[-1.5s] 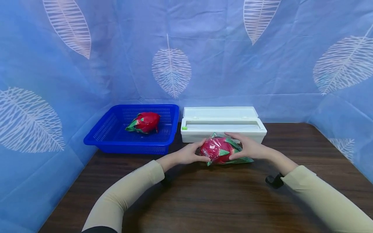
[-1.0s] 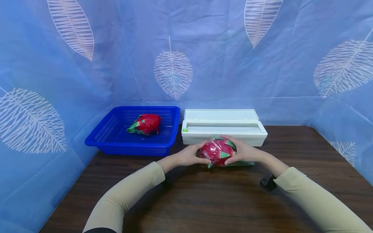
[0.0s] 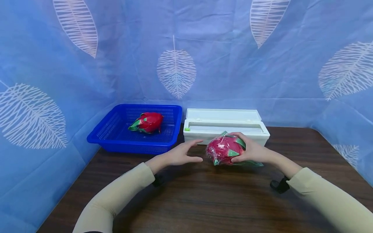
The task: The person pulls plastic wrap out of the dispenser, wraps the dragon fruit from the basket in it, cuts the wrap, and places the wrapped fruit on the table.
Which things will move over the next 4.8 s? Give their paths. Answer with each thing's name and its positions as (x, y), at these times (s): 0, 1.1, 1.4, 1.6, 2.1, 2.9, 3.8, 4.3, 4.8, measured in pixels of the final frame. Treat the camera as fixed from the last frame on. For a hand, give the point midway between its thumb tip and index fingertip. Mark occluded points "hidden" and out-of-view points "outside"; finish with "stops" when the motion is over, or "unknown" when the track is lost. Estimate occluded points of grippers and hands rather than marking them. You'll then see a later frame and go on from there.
plastic-wrapped dragon fruit: (227, 150) (282, 140) (293, 141) (298, 143) (311, 148) (318, 150) (322, 150) stops
left hand: (207, 149) (220, 144) (225, 146) (229, 147) (237, 148) unknown
right hand: (234, 147) (291, 138) (301, 139) (306, 141) (321, 148) (328, 151) (307, 134) (267, 128) (258, 129)

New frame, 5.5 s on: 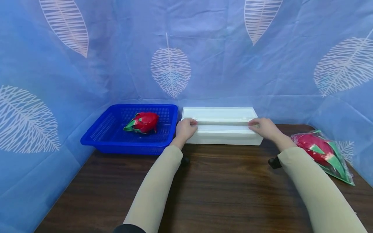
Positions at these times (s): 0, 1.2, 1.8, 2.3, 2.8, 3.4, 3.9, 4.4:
sheet of clear plastic wrap: (223, 125) (224, 123) (224, 122) (224, 118) (223, 115) (223, 111) (224, 104) (224, 99)
left hand: (202, 124) (200, 116) (199, 113) (199, 114) (198, 106) (197, 93) (197, 84) (195, 74)
right hand: (253, 126) (257, 116) (257, 112) (257, 112) (260, 106) (261, 94) (263, 82) (266, 70)

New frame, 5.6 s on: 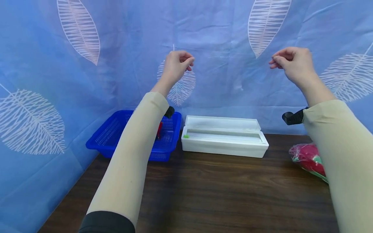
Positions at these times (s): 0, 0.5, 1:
sheet of clear plastic wrap: (228, 97) (229, 93) (231, 90)
left hand: (199, 60) (198, 51) (198, 43)
right hand: (277, 57) (281, 47) (287, 39)

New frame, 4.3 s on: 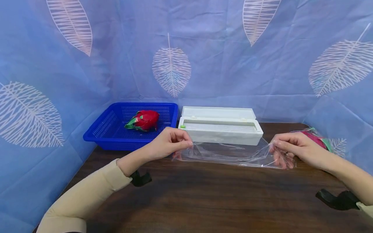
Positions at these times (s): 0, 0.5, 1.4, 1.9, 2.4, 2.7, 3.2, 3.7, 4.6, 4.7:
sheet of clear plastic wrap: (227, 148) (224, 165) (221, 173) stops
left hand: (196, 146) (195, 178) (187, 210) (187, 213) (183, 217) (188, 204) (201, 172) (198, 175) stops
right hand: (278, 150) (274, 175) (272, 213) (273, 212) (282, 221) (273, 203) (250, 167) (252, 172) (256, 176) (256, 176)

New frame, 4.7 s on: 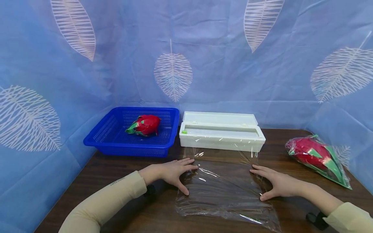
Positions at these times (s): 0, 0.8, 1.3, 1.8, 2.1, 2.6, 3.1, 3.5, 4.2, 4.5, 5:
left hand: (198, 180) (187, 156) (168, 129) (151, 115) (149, 112) (151, 114) (154, 121) (151, 123) (152, 124) (153, 124) (155, 125)

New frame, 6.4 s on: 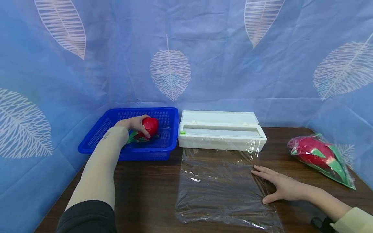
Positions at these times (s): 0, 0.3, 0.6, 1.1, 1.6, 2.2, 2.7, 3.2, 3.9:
red dragon fruit: (146, 128) (146, 128) (147, 126) (144, 119) (149, 110) (180, 106) (212, 121) (226, 145) (227, 164)
left hand: (155, 127) (155, 127) (157, 124) (152, 116) (157, 110) (188, 105) (220, 121) (235, 146) (239, 164)

